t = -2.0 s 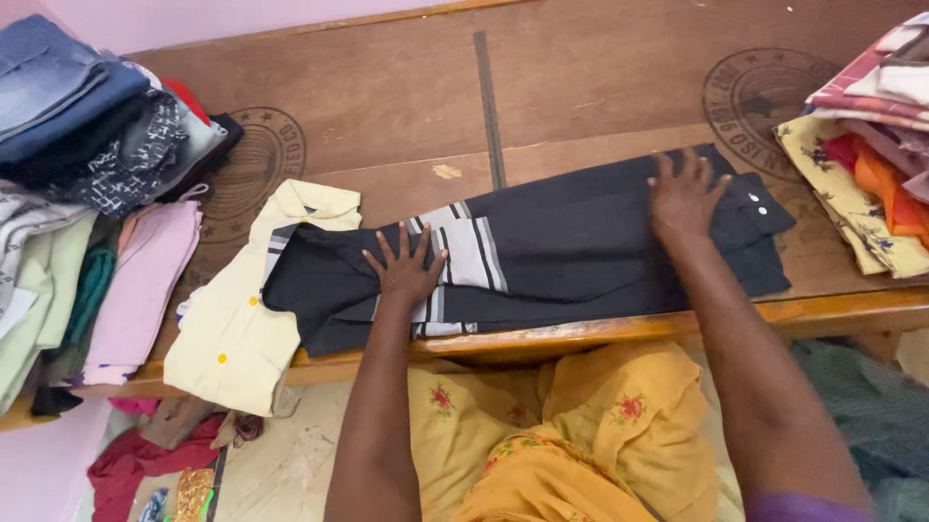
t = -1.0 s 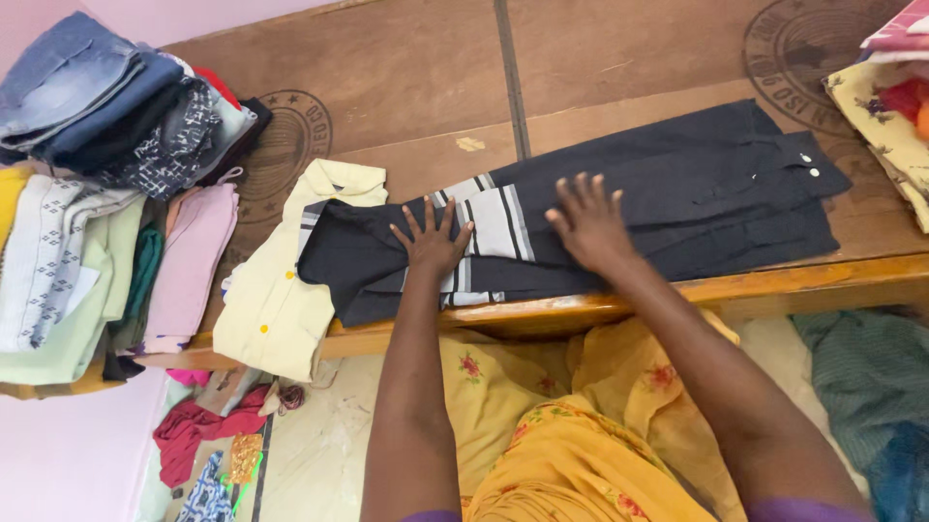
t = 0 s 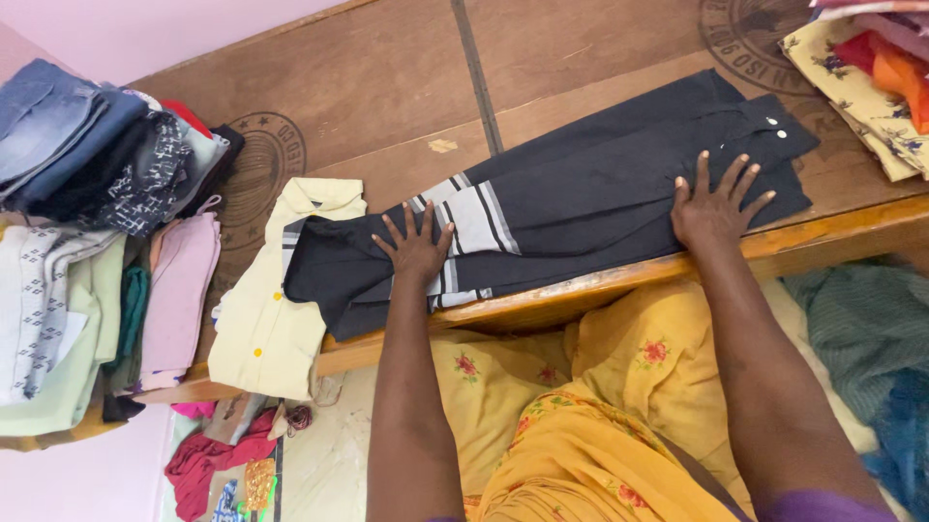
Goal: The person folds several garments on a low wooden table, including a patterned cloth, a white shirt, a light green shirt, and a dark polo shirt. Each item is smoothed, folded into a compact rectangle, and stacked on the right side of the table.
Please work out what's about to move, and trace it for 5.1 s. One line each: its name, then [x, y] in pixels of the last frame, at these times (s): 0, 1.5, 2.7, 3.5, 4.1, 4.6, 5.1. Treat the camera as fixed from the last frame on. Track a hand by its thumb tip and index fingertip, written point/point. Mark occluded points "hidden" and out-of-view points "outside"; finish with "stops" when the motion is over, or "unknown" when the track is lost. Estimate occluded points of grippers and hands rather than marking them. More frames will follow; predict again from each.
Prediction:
dark collared shirt with grey stripes: [549, 210] [558, 206] [541, 221] [603, 190] stops
left hand: [452, 227]/[428, 204] [351, 258]/[304, 282] [353, 196]/[324, 164] [551, 150]/[523, 131] [541, 200]/[516, 175] [557, 203]/[532, 174] [540, 212]/[521, 177]
right hand: [675, 180]/[705, 153] [485, 232]/[484, 202] [487, 242]/[476, 224] [700, 171]/[699, 172] [641, 187]/[661, 148] [560, 212]/[563, 179] [566, 219]/[575, 177]

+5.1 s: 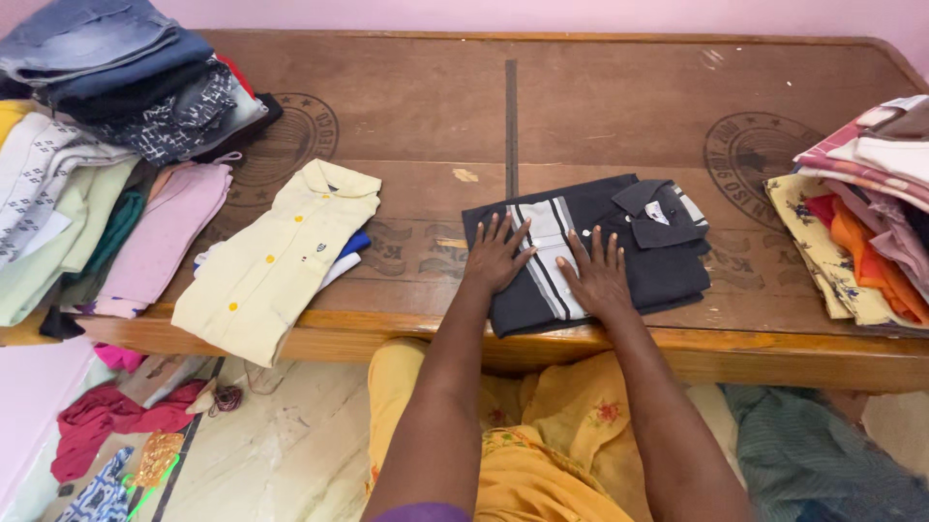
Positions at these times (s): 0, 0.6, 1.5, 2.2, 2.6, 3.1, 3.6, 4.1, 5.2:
dark collared shirt with grey stripes: [586, 249] [586, 249] [603, 251] [801, 200] outside outside outside outside outside
pale yellow button-up shirt: [279, 258] [279, 258] [279, 258] [279, 258] [279, 258] [279, 258] [279, 258] [279, 258] [296, 236]
left hand: [536, 250]/[526, 216] [491, 250]/[474, 223] [470, 265]/[491, 235] [478, 269]/[498, 255] [474, 275]/[491, 261] [477, 270]/[493, 256] [479, 264]/[490, 253] [491, 258]/[497, 252] [215, 299]/[193, 304]
right hand: [557, 261]/[573, 230] [624, 275]/[654, 253] [503, 266]/[519, 237] [833, 128]/[832, 65] unknown

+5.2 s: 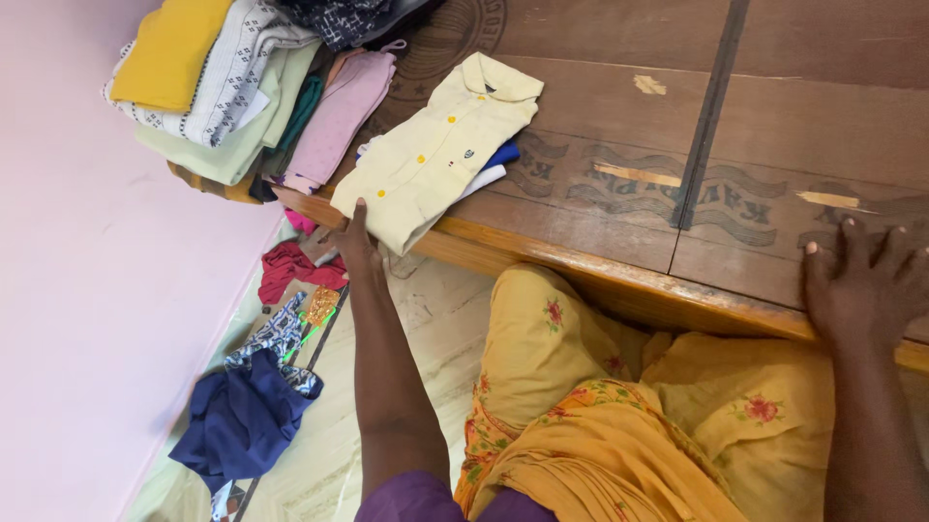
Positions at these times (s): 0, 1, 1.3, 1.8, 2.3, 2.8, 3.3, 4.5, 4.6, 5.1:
pale yellow button-up shirt: [436, 152] [859, 49] [790, 184] [749, 215] [751, 216] [789, 212] [910, 246] [727, 260] [735, 263] [728, 247]
left hand: [362, 201]/[347, 202] outside [696, 121]/[682, 114] [621, 208]/[614, 180] [646, 228]/[609, 184] [727, 166]/[724, 142] outside [666, 300]/[652, 218] [670, 315]/[659, 217] [691, 150]/[693, 150]
right hand: [814, 248]/[858, 220] [786, 268]/[820, 246] [779, 272]/[824, 249] [813, 282]/[848, 264] [872, 247]/[894, 243] [879, 297]/[878, 314] [787, 301]/[789, 256] [780, 274]/[835, 268] [785, 264]/[839, 256] [764, 162]/[769, 131]

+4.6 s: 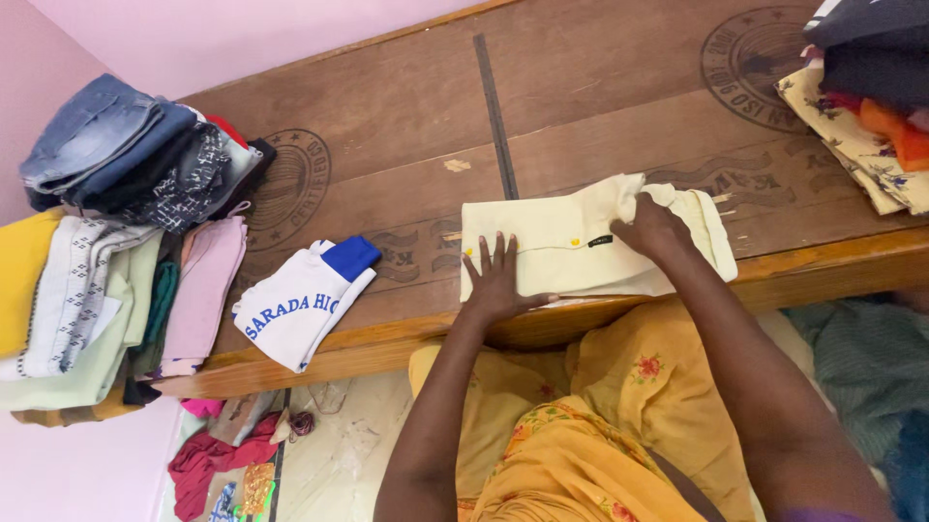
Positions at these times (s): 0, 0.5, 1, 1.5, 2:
pale yellow button-up shirt: [592, 242] [573, 233] [500, 249] [568, 231] [568, 231]
left hand: [555, 304]/[509, 234] [493, 178]/[500, 177] [296, 240]/[303, 234] [338, 286]/[288, 281] [557, 243]/[535, 216]
right hand: [610, 227]/[641, 205] [527, 167]/[527, 146] [635, 279]/[621, 235] [724, 198]/[699, 194] [575, 234]/[581, 202]

